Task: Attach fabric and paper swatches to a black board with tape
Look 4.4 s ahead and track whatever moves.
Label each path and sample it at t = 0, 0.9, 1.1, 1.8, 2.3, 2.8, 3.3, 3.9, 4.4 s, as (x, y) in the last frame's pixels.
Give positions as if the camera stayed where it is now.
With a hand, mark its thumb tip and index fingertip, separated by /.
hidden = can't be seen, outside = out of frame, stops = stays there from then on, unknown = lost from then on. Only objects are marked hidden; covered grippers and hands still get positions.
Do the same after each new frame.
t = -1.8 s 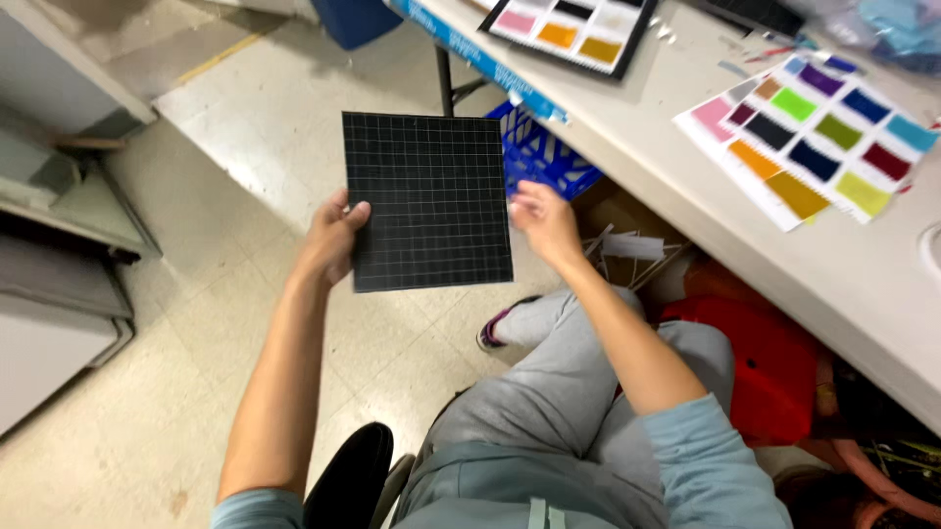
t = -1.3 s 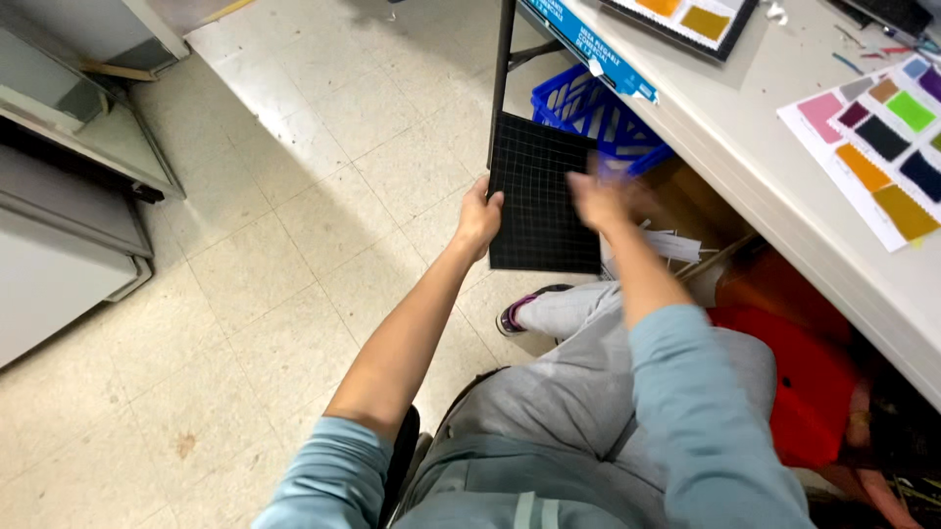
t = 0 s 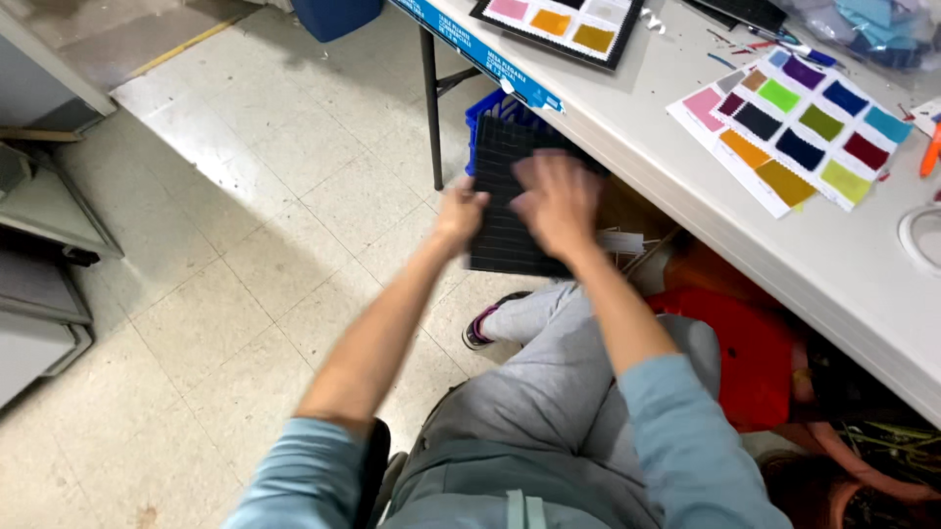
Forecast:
black grid board: (518, 198) (583, 118) (594, 119) (656, 54) (666, 48) (687, 59) outside outside (852, 99)
left hand: (490, 191)/(483, 181) (522, 83)/(540, 72) (532, 84)/(548, 76) (593, 69)/(577, 51) (602, 59)/(594, 34) (611, 72)/(604, 44) (887, 19)/outside (879, 140)/(885, 129) (747, 109)/(739, 73)
right hand: (522, 197)/(537, 155) (646, 30)/(642, 55) (655, 35)/(655, 49) (795, 26)/(794, 74) (787, 54)/(792, 88) (823, 42)/(806, 50) outside outside (917, 166)/outside

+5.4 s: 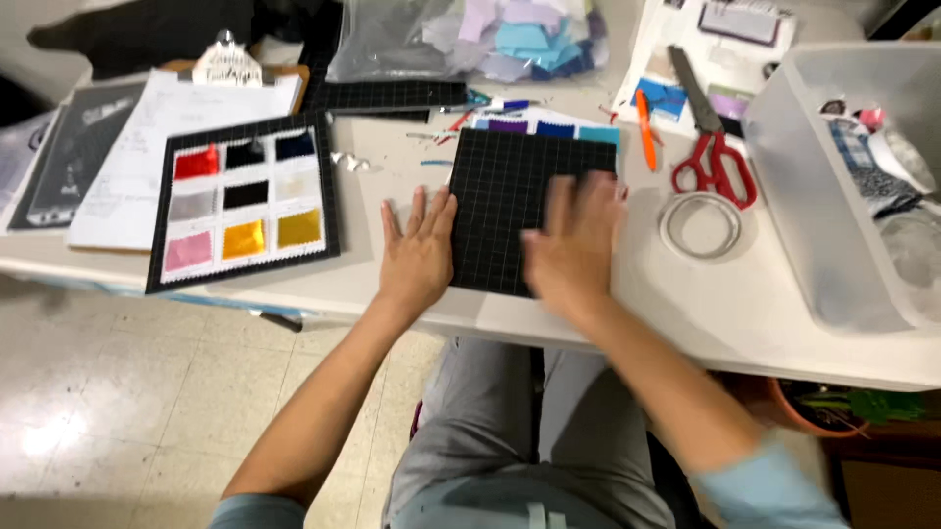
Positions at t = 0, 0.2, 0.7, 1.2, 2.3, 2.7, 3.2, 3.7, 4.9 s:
black grid board: (526, 210) (527, 208) (529, 221) (532, 217) (566, 86) (568, 107) (552, 169) (545, 147) (533, 240)
left hand: (439, 244)/(453, 200) (438, 239)/(450, 195) (418, 258)/(427, 216) (439, 288)/(435, 237) (433, 168)/(458, 151) (442, 180)/(472, 161) (467, 222)/(478, 180) (453, 193)/(461, 162) (537, 216)/(519, 172)
right hand: (527, 229)/(561, 180) (502, 221)/(527, 168) (652, 252)/(662, 217) (619, 234)/(616, 235) (657, 164)/(646, 146) (648, 179)/(639, 166) (645, 227)/(634, 217) (638, 198)/(626, 184) (585, 241)/(630, 212)

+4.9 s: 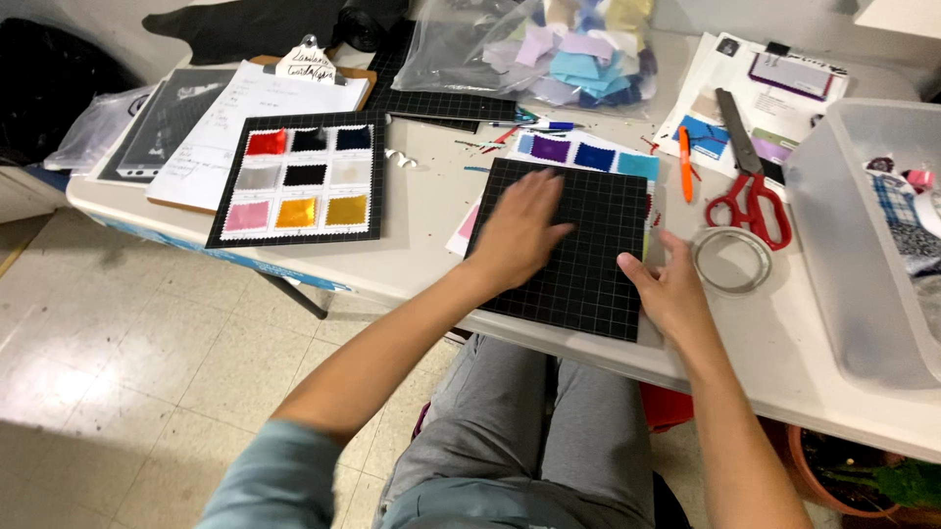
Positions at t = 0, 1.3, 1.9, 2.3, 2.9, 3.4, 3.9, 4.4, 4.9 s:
black grid board: (565, 247) (557, 255) (552, 251) (563, 250) (589, 202) (567, 256) (525, 259) stops
left hand: (572, 224)/(560, 182) (586, 116)/(553, 64) (466, 133)/(435, 87) (513, 339)/(523, 270) (523, 274)/(494, 176) (485, 222)/(471, 181) (542, 261)/(534, 219) stops
right hand: (615, 252)/(662, 233) (593, 193)/(613, 159) (617, 173)/(630, 152) (657, 251)/(655, 232) (667, 224)/(682, 224) (636, 125)/(629, 126) (537, 281)/(552, 233) (539, 144)/(569, 102) (536, 308)/(552, 242)

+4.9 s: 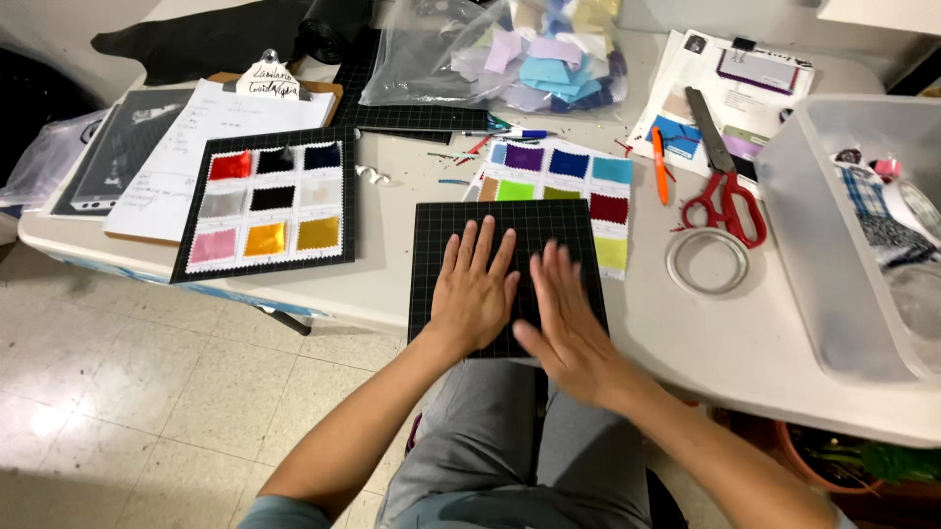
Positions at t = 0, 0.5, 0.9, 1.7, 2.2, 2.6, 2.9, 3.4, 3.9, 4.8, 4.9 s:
black grid board: (507, 276) (507, 279) (521, 208) (565, 165) (541, 250) (529, 282) (529, 282) (536, 284) (537, 288) (564, 169) (566, 143)
left hand: (517, 274)/(510, 235) (503, 377)/(517, 294) (521, 359)/(510, 239) (472, 114)/(492, 110) (470, 194)/(444, 154) (476, 243)/(468, 214) (467, 245)/(465, 212) (465, 250)/(464, 217) (430, 266)/(421, 265) (450, 217)/(463, 203) (444, 182)/(463, 168)
right hand: (517, 329)/(529, 260) (619, 306)/(633, 278) (598, 255)/(622, 208) (665, 165)/(661, 143) (621, 228)/(642, 198) (531, 238)/(542, 213) (542, 240)/(546, 210) (473, 244)/(468, 213) (618, 279)/(632, 280) (658, 203)/(647, 192) (661, 179)/(651, 167)

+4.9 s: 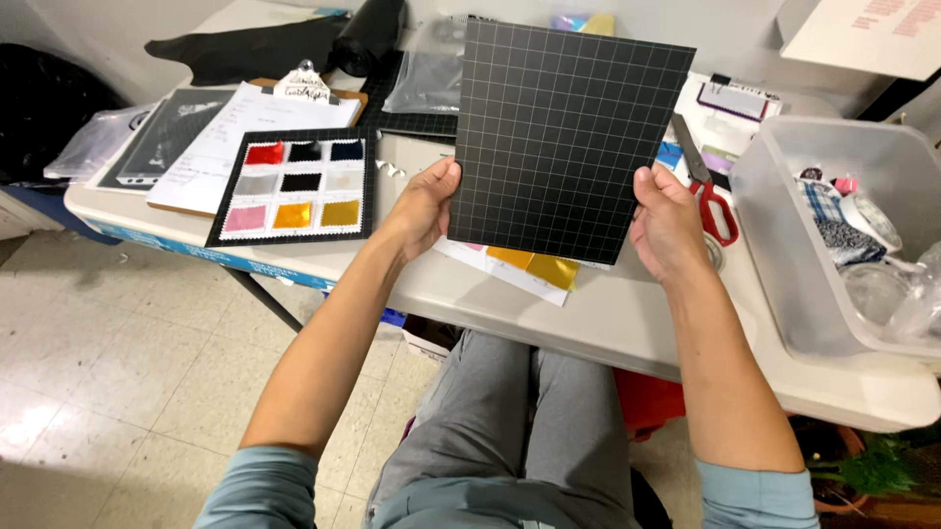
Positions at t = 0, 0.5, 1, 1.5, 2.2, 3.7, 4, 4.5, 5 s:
black grid board: (563, 143) (561, 148) (548, 151) (512, 153) (463, 106) (541, 212) (538, 262) (543, 216) (543, 216)
swatch card with purple, blue and green fabrics: (550, 151) (550, 151) (550, 151) (550, 151) (555, 168) hidden (569, 165) (539, 186) (547, 187)
left hand: (458, 166)/(475, 157) (462, 157)/(480, 148) (454, 162)/(472, 150) (451, 155)/(455, 141) (455, 157)/(458, 160) (493, 203)/(473, 184) (475, 188)/(471, 162) (493, 220)/(495, 198) (489, 214)/(493, 196)
right hand: (645, 180)/(636, 169) (651, 176)/(643, 162) (637, 167)/(637, 155) (625, 156)/(599, 158) (623, 169)/(626, 168) unknown

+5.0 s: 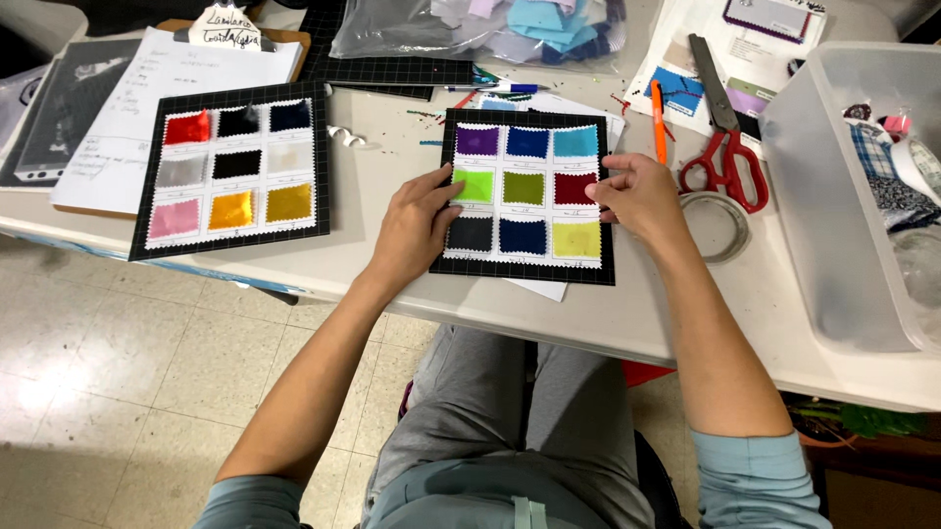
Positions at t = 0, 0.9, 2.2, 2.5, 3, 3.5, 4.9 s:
swatch card with purple, blue and green fabrics: (523, 188) (708, 103) (523, 187) (517, 183) (511, 178) (484, 172) (484, 172)
roll of white tape: (712, 226) (712, 226) (707, 226) (711, 160) (645, 142) (534, 146) (486, 264)
left hand: (457, 208)/(462, 184) (521, 154)/(533, 114) (466, 158)/(478, 135) (519, 219)/(514, 160) (533, 224)/(524, 168) (495, 116)/(503, 107) (459, 112)/(470, 90)
right hand: (590, 191)/(608, 164) (655, 103)/(643, 84) (732, 208)/(731, 188) (741, 147)/(746, 133) (614, 138)/(606, 138) (557, 118)/(558, 111) (498, 217)/(485, 222)

